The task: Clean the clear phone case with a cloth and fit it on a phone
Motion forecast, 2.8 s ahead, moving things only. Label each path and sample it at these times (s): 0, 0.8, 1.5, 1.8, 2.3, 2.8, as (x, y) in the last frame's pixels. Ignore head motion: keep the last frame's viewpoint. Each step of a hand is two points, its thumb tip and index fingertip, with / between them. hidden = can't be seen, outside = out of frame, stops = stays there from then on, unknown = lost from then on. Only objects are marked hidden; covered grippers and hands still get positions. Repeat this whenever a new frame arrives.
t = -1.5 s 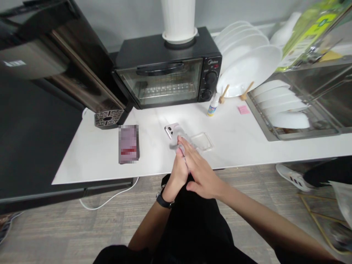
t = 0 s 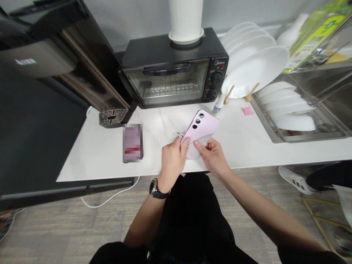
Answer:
pale pink smartphone: (199, 134) (199, 138) (203, 144) (200, 148) (189, 151) (192, 150)
gray cleaning cloth: (201, 144) (227, 131) (233, 131) (206, 145) (194, 146) (187, 148)
left hand: (190, 147)/(190, 149) (186, 150)/(187, 155) (197, 157)/(202, 145) (198, 160)/(202, 148) (188, 164)/(180, 141) (186, 164)/(176, 141)
right hand: (204, 139)/(201, 135) (230, 129)/(226, 126) (236, 135)/(230, 134) (216, 152)/(210, 141) (192, 167)/(188, 151) (185, 171)/(181, 154)

